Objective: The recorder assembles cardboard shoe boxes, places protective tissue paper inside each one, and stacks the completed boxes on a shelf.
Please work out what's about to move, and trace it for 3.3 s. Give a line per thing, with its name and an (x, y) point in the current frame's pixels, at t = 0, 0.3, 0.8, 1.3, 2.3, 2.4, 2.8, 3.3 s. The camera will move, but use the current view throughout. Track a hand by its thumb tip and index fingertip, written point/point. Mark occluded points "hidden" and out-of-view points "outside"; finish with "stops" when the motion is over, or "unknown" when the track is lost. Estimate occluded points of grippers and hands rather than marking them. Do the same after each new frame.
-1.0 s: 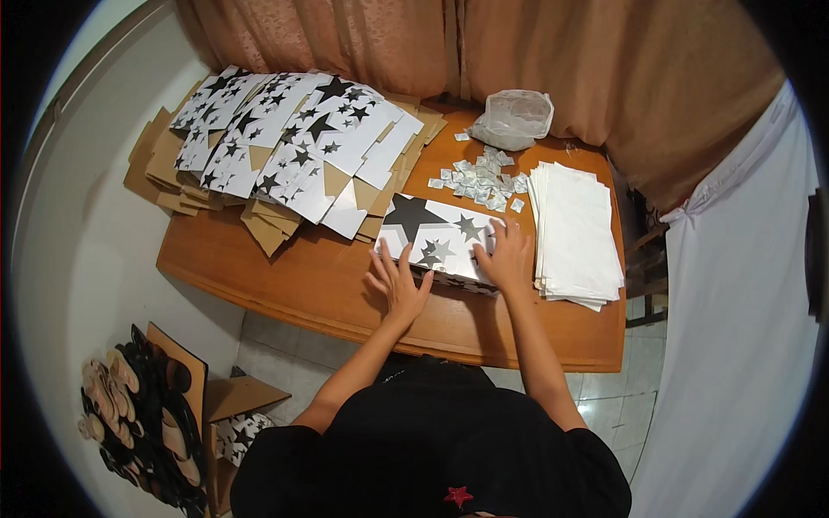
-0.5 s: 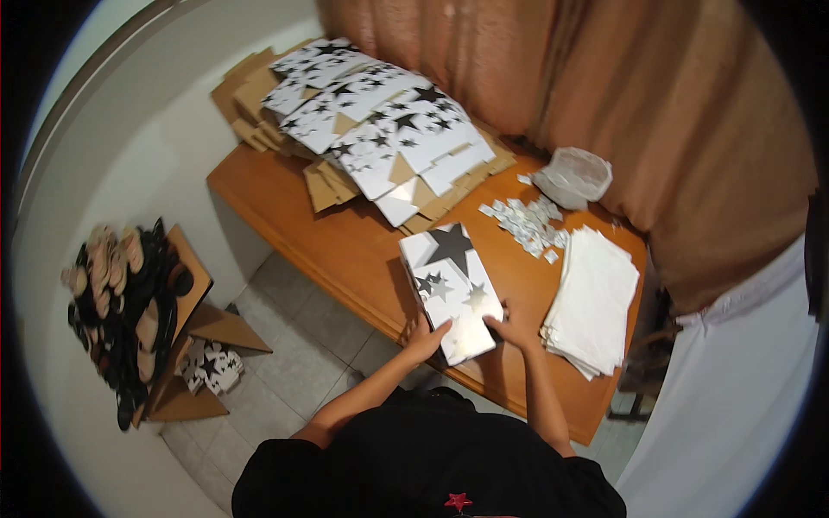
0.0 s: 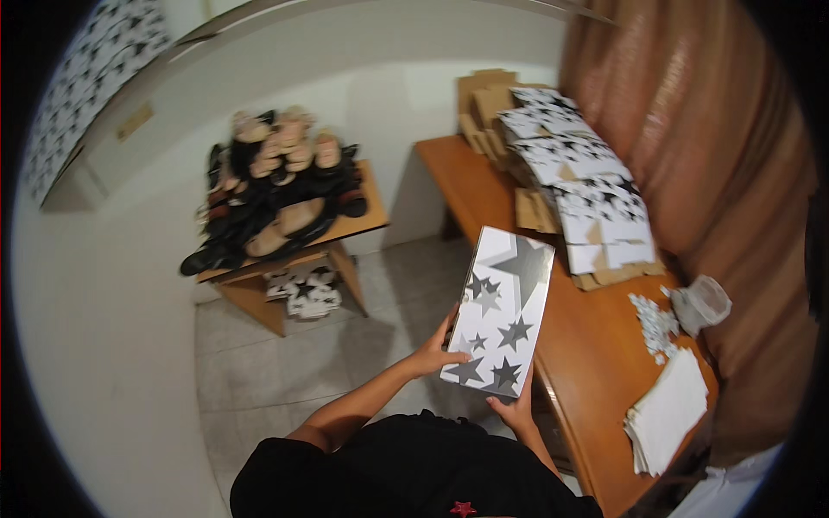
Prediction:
white star-patterned shoe box: (499, 311) (327, 236) (145, 89) hidden hidden hidden hidden hidden
left hand: (471, 360)/(457, 306) (305, 322)/(283, 263) (160, 182)/(127, 141) unknown
right hand: (488, 396)/(526, 357) (349, 332)/(386, 275) (194, 150)/(201, 96) unknown

